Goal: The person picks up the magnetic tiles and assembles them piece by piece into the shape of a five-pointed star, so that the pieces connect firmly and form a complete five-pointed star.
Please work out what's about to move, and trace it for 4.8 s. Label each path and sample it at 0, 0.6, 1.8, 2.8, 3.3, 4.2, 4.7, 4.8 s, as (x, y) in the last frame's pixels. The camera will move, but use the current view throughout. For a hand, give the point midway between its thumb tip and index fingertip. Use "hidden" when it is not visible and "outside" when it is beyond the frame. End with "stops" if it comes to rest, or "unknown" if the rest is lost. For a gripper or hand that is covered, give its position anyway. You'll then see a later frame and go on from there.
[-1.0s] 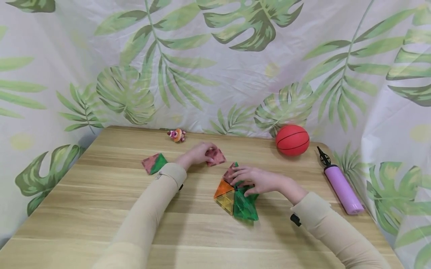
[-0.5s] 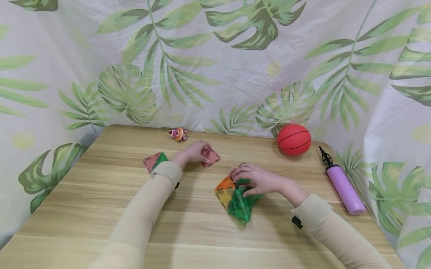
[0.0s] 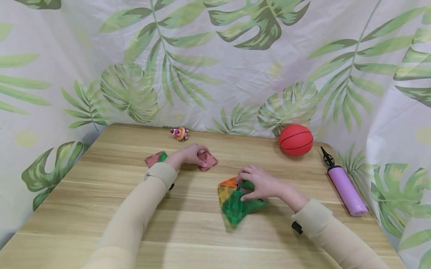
pink magnetic tile pair: (207, 161) (205, 162) (226, 163) (233, 171) stops
left hand: (200, 157) (196, 156) (220, 152) (224, 160) (225, 164) (206, 157) (174, 153) (167, 153)
right hand: (231, 191) (227, 190) (228, 159) (233, 166) (233, 171) (232, 181) (232, 190) (232, 190)

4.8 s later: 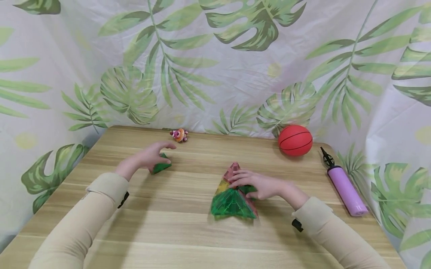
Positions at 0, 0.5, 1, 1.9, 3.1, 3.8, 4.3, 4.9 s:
pink magnetic tile pair: (233, 173) (239, 172) hidden hidden (252, 185) stops
pink and green magnetic tile pair: (160, 164) (160, 163) (160, 164) (162, 164) (219, 159) (232, 162) (235, 167) (235, 171)
left hand: (166, 154) (154, 157) (155, 160) (160, 155) (212, 147) (221, 153) (223, 158) (223, 164)
right hand: (231, 191) (231, 190) (232, 191) (227, 187) (224, 160) (234, 157) (235, 162) (233, 169)

